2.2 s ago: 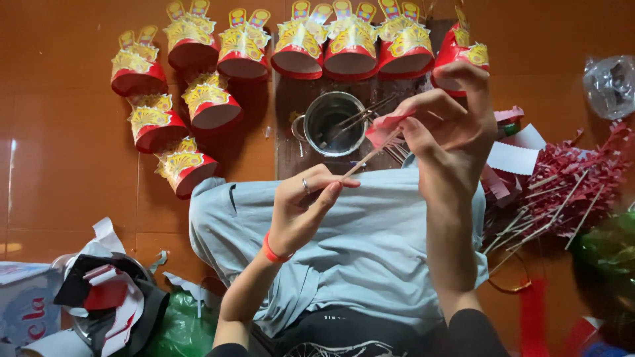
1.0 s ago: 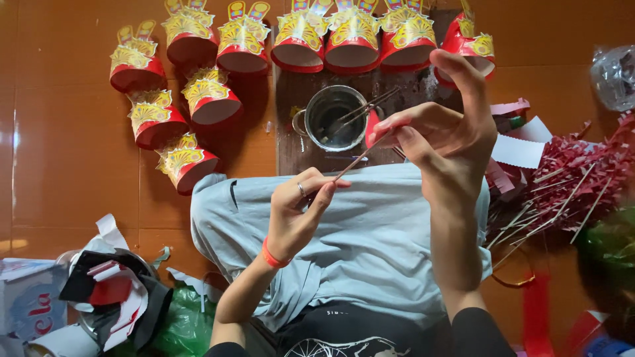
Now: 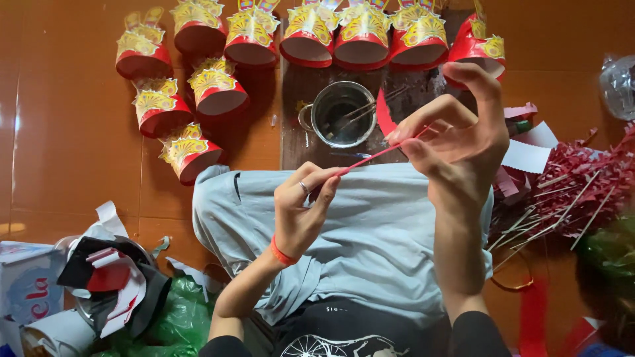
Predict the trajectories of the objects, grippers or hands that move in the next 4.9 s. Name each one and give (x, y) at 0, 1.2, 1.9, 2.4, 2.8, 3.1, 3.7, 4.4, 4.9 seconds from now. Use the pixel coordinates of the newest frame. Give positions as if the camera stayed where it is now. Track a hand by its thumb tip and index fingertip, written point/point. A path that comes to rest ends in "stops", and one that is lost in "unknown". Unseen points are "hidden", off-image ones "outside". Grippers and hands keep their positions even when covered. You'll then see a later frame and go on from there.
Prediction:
thin bamboo stick with red fringed paper: (385, 151) (382, 151) (381, 161) (350, 161) (343, 157) (345, 156) (350, 159) (328, 163) (322, 161)
left hand: (337, 179)/(343, 168) (335, 182)/(342, 173) (334, 192)/(344, 186) (319, 182)/(313, 163) (313, 178)/(307, 164) (315, 179)/(311, 166) (340, 183)/(336, 164) (319, 177)/(317, 169) (305, 175)/(300, 166)
right hand: (400, 144)/(447, 69) (407, 139)/(455, 62) (400, 152)/(427, 76) (403, 133)/(440, 76) (405, 134)/(436, 89) (396, 128)/(431, 79) (359, 150)/(387, 84) (336, 171)/(350, 105) (316, 178)/(326, 128)

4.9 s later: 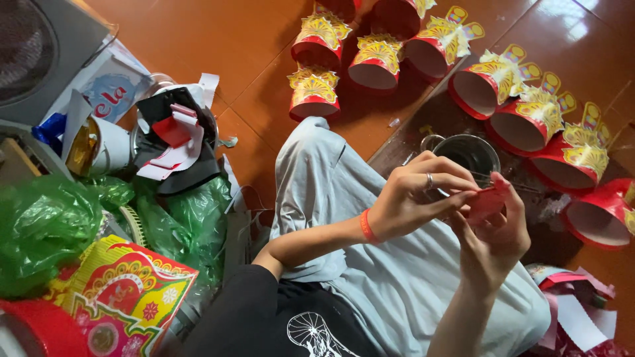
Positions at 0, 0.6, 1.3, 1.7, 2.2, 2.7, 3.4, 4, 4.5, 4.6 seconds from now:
thin bamboo stick with red fringed paper: (480, 202) (482, 203) (460, 199) (459, 203) (456, 189) (449, 175) (443, 164) (452, 169) stops
left hand: (466, 202)/(472, 193) (463, 207)/(468, 198) (437, 193)/(451, 186) (404, 217)/(411, 226) (404, 211)/(412, 218) (401, 204)/(410, 211) (397, 191)/(410, 197) (407, 200)/(413, 194) stops
right hand: (452, 208)/(496, 179) (464, 204)/(499, 178) (457, 200)/(494, 171) (467, 202)/(508, 174) (469, 201)/(516, 170) (457, 201)/(490, 175) (453, 201)/(473, 181) (436, 200)/(459, 181) stops

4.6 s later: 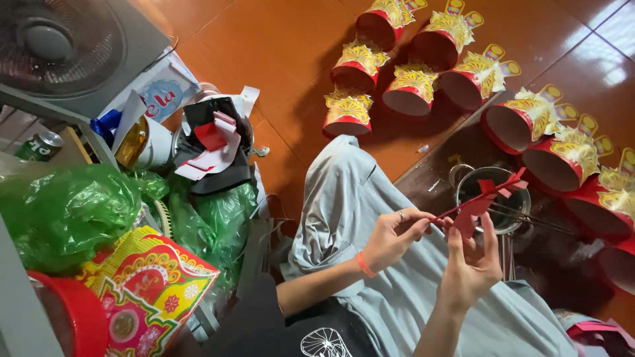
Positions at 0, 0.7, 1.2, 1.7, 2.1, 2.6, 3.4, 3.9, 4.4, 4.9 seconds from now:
thin bamboo stick with red fringed paper: (474, 199) (477, 205) (486, 218) (494, 218) (493, 219) (502, 224) (543, 231) (569, 241) (604, 232) outside
left hand: (426, 223)/(434, 219) (428, 230)/(433, 225) (426, 233)/(436, 231) (426, 238)/(434, 241) (429, 236)/(434, 235) (434, 241)/(436, 235) (463, 237)/(474, 229) (469, 235)/(480, 228) (472, 228)/(483, 227) (493, 237)/(497, 239)
right hand: (455, 229)/(483, 212) (447, 226)/(477, 210) (458, 226)/(484, 216) (468, 226)/(489, 215) (474, 226)/(488, 215) (479, 231)/(483, 220) (517, 232)/(518, 225) (524, 235)/(521, 229) (567, 237)/(564, 229) (583, 261)/(577, 249)

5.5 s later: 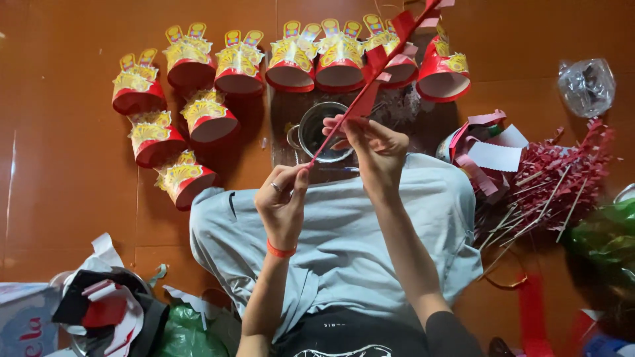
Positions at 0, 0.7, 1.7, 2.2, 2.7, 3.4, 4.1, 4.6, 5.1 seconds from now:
thin bamboo stick with red fringed paper: (373, 81) (367, 92) (359, 93) (351, 102) (357, 99) (327, 109) (295, 124) (251, 127) (256, 134)
left hand: (304, 171)/(306, 167) (312, 175)/(307, 169) (308, 172)/(300, 173) (309, 172)/(307, 167) (313, 173)/(303, 172) (301, 168)/(298, 152) (302, 162)/(304, 157) (285, 149)/(286, 149) (286, 154)/(289, 153)
right hand: (348, 124)/(339, 115) (346, 129)/(338, 123) (337, 135)/(330, 128) (335, 128)/(332, 127) (341, 127)/(338, 125) (333, 143)/(330, 140) (322, 158)/(317, 150) (315, 164)/(310, 155) (318, 169)/(311, 169)

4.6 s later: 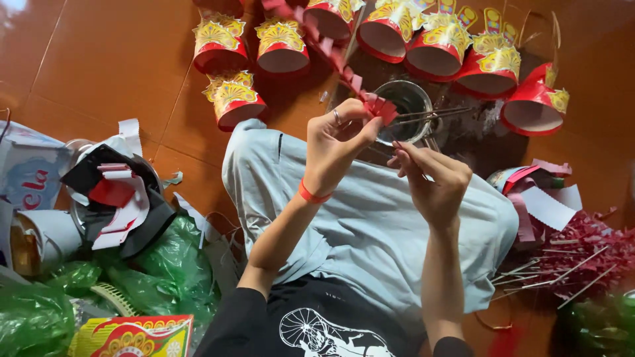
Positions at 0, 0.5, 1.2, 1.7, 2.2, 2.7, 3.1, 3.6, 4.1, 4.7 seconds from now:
thin bamboo stick with red fringed paper: (352, 84) (350, 93) (330, 104) (324, 104) (323, 106) (333, 115) (326, 109) stops
left hand: (376, 122)/(376, 123) (371, 127)/(374, 128) (347, 123)/(347, 120) (338, 124)/(339, 125) (340, 124)/(340, 128) (342, 125)/(340, 132) (340, 122)/(338, 130) (342, 122)/(342, 130) (338, 121)/(341, 123) (338, 124)/(344, 131)
right hand: (399, 150)/(398, 140) (395, 156)/(386, 152) (398, 129)/(387, 131) (381, 147)/(382, 147) (379, 146)/(379, 145) (380, 150)/(379, 150) (375, 133)/(368, 114) (362, 138)/(353, 115) (362, 142)/(370, 116) (361, 151)/(355, 128)

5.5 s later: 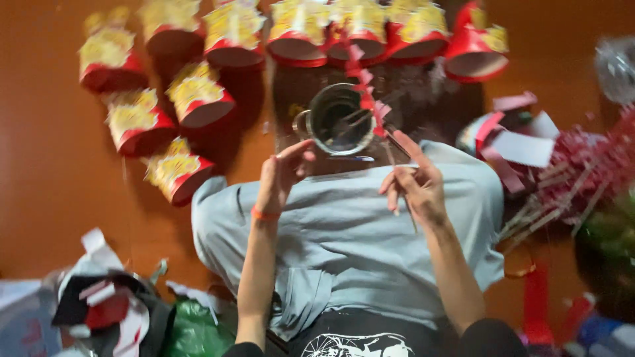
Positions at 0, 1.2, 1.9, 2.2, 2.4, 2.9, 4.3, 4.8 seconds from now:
thin bare bamboo stick: hidden hidden hidden (432, 81) (472, 47) (499, 74) (504, 96) hidden
left hand: (273, 156)/(310, 143) (284, 142)/(300, 136) (299, 135)/(313, 135) (299, 135)/(313, 134) (293, 134)/(304, 127) (278, 135)/(285, 121) (241, 146)/(247, 142) (251, 149)/(254, 147)
right hand: (400, 170)/(400, 136) (401, 107)/(411, 105) (409, 112)/(414, 105) (427, 92)/(427, 90) (459, 67)/(458, 70) (514, 89)/(518, 89) (512, 54)/(510, 50) unknown

